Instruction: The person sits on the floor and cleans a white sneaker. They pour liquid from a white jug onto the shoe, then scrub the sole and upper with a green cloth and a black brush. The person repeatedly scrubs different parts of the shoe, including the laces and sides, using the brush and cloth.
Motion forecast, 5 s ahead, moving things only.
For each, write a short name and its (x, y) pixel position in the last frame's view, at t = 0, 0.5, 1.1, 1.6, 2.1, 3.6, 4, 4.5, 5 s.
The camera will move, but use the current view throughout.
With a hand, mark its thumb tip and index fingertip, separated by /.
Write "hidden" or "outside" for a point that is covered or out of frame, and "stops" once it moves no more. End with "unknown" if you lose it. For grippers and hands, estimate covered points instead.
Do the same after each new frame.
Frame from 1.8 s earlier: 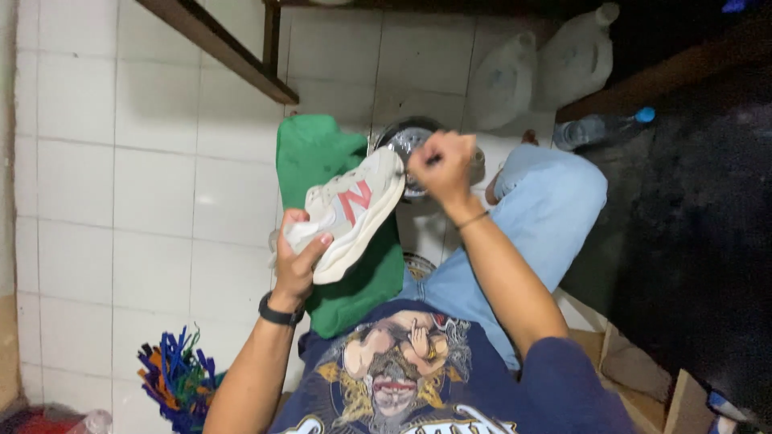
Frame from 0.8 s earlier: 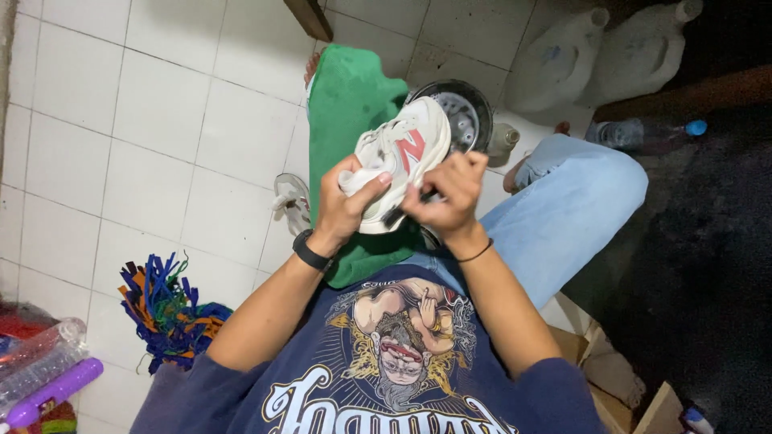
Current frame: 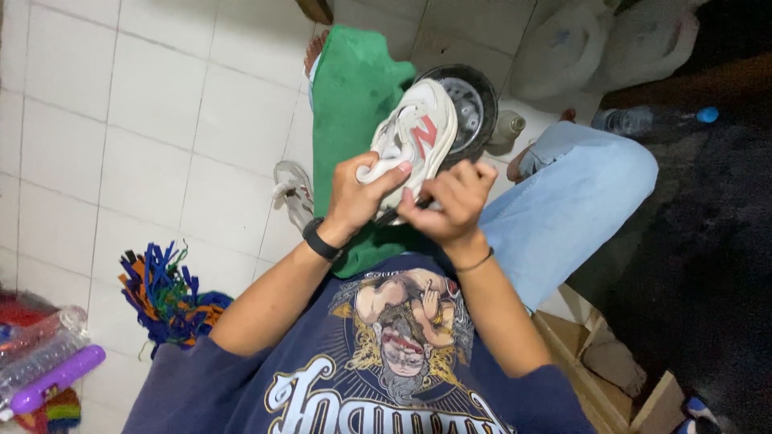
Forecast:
white sneaker with pink N logo: (410, 147) (414, 149) (413, 147) (412, 148) (413, 148) (412, 148) (411, 149) (410, 148) (385, 168)
thin black brush: (417, 201) (429, 202) (463, 174) (466, 177) (466, 178) (472, 177) (425, 217) (444, 195) (475, 140)
left hand: (404, 166)/(372, 182) (408, 168)/(370, 182) (407, 165)/(369, 180) (405, 163)/(366, 181) (404, 164)/(370, 182) (395, 163)/(370, 182) (395, 164)/(368, 183) (393, 162)/(369, 181) (361, 188)/(330, 201)
right hand: (405, 184)/(425, 202) (419, 186)/(437, 197) (454, 157)/(472, 170) (451, 158)/(473, 178) (457, 155)/(472, 177) (466, 157)/(471, 177) (410, 200)/(432, 214) (416, 184)/(435, 190) (465, 119)/(480, 140)

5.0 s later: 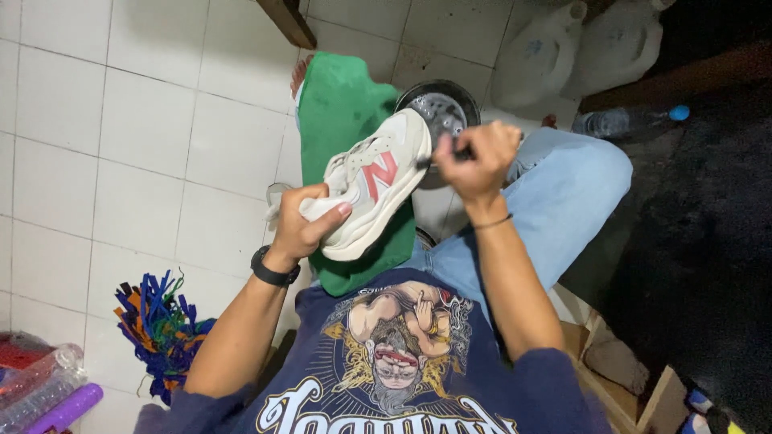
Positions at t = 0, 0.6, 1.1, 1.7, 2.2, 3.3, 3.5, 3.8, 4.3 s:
white sneaker with pink N logo: (372, 186) (362, 185) (358, 182) (355, 183) (355, 182) (371, 184) (373, 183) (377, 184) (381, 181)
thin black brush: (456, 153) (435, 156) (447, 117) (441, 128) (454, 112) (424, 174) (452, 149) (428, 184) (434, 191)
left hand: (349, 206)/(321, 220) (333, 206)/(309, 220) (324, 200)/(304, 218) (324, 201)/(304, 219) (323, 200)/(303, 219) (354, 204)/(325, 221) (354, 204)/(325, 219) (366, 202)/(333, 217) (372, 198)/(341, 217)
right hand: (445, 134)/(461, 153) (416, 135)/(439, 151) (435, 101)/(447, 117) (421, 110)/(439, 127) (434, 97)/(449, 109) (401, 160)/(425, 173) (439, 133)/(452, 149) (403, 170)/(423, 185) (419, 174)/(431, 190)

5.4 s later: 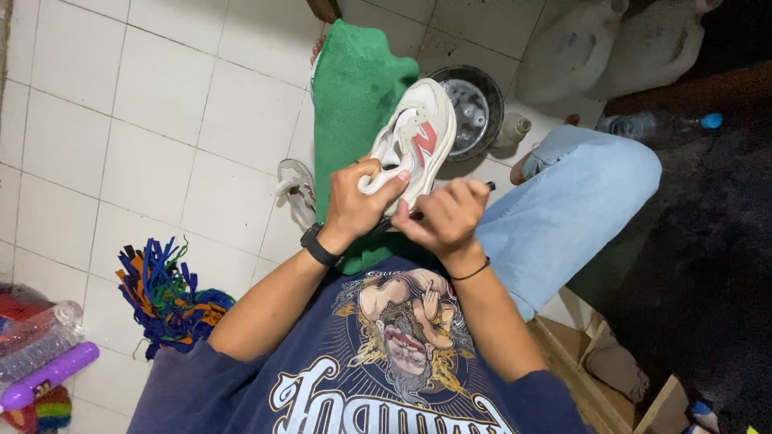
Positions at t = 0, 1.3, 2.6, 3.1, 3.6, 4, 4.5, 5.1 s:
white sneaker with pink N logo: (411, 148) (410, 152) (400, 149) (389, 163) (391, 162) (379, 162) (384, 151) (562, 83)
thin black brush: (414, 216) (432, 211) (444, 191) (433, 177) (431, 181) (487, 112) (476, 93) outside
left hand: (403, 180)/(366, 194) (406, 182)/(368, 194) (376, 165)/(351, 186) (361, 187)/(332, 201) (365, 190)/(330, 199) (345, 180)/(319, 195) (348, 166)/(326, 184) (498, 111)/(449, 127)
right hand: (404, 197)/(420, 211) (414, 198)/(437, 208) (434, 172)/(443, 187) (425, 161)/(443, 179) (423, 162)/(441, 174) (476, 88)/(489, 107) (485, 74)/(501, 95) unknown

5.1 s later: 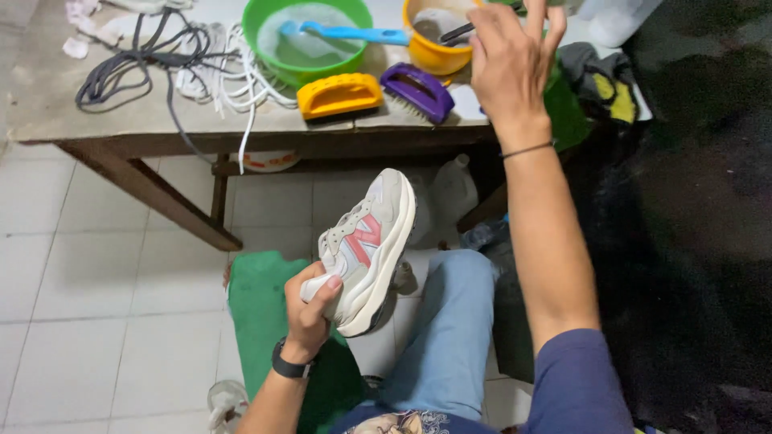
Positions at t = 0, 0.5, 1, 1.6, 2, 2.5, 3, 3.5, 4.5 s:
white sneaker with pink N logo: (365, 251) (377, 247) (306, 301) (291, 321) (290, 326) (284, 337) (273, 347) (289, 335) (376, 298)
small bright green cloth: (564, 108) (623, 117) (334, 281) (336, 306) (353, 276) (365, 258) (312, 259) (357, 321) (420, 287)
left hand: (336, 279)/(315, 299) (351, 273)/(329, 295) (294, 316)/(281, 340) (275, 340)/(262, 365) (279, 345)/(260, 371) (266, 361)/(243, 388) (245, 376)/(227, 403) (269, 357)/(256, 385) (376, 298)/(357, 285)
right hand: (475, 31)/(469, 14) (664, 136)/(674, 116) (326, 327)/(318, 308) (318, 353)/(315, 343) (332, 304)/(337, 295) (358, 267)/(360, 266) (310, 264)/(305, 265) (315, 348)/(322, 351) (445, 270)/(420, 247)

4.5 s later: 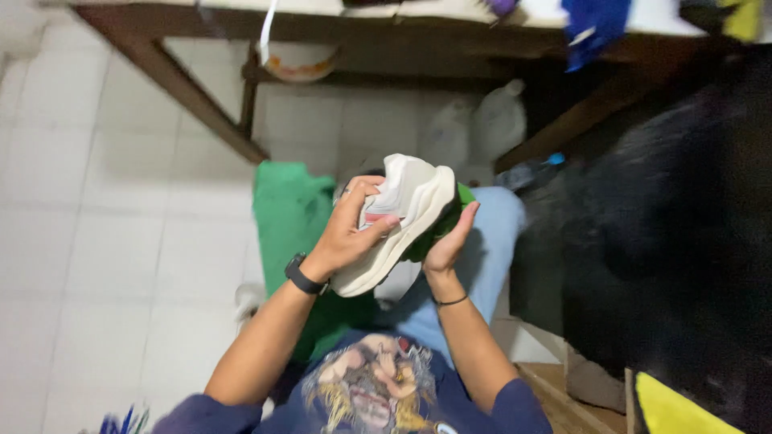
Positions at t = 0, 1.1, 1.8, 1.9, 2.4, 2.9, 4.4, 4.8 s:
white sneaker with pink N logo: (396, 221) (426, 122) (330, 201) (309, 225) (296, 247) (305, 248) (317, 246) (316, 246)
thin black brush: hidden outside (434, 94) (419, 122) (362, 198) (367, 201) (366, 253) (355, 279)
small bright green cloth: (444, 219) (678, 12) (678, 12) hidden hidden hidden hidden hidden
left hand: (396, 219)/(377, 203) (420, 87)/(411, 90) (321, 174)/(303, 179) (308, 204)/(291, 201) (297, 228)/(284, 224) (307, 225)/(296, 216) (319, 227)/(312, 219) (319, 229)/(314, 216)
right hand: (474, 201)/(450, 175) outside (535, 4)/(530, 1) (427, 127)/(420, 121) (338, 189)/(359, 196) (350, 190)/(368, 194) (348, 246)/(358, 250) (343, 271)/(344, 275)

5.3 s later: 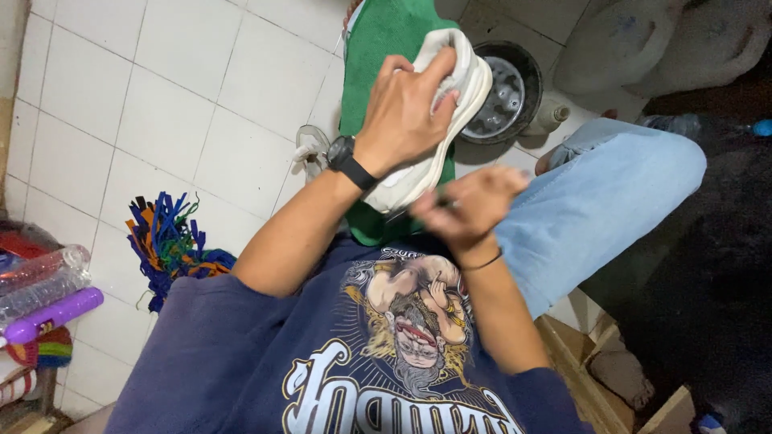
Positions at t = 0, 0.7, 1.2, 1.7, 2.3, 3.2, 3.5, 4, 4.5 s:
white sneaker with pink N logo: (434, 121) (428, 122) (419, 121) (419, 121) (422, 120) (425, 127) stops
thin black brush: (437, 201) (457, 183) (473, 125) (468, 119) (517, 70) (525, 63) (523, 64) (504, 78) (511, 65)
left hand: (448, 94)/(449, 74) (444, 96)/(438, 79) (435, 99)/(426, 81) (439, 103)/(434, 84) (441, 96)/(433, 79) (440, 99)/(430, 87) (440, 102)/(431, 87) (436, 98)/(426, 85) (435, 100)/(423, 86)
right hand: (435, 190)/(453, 202) (434, 177)/(455, 179) (456, 106)/(478, 128) (453, 105)/(471, 118) (510, 47)/(521, 69) (516, 44)/(531, 60) (512, 47)/(528, 61) (491, 57)/(511, 73) (493, 50)/(513, 63)

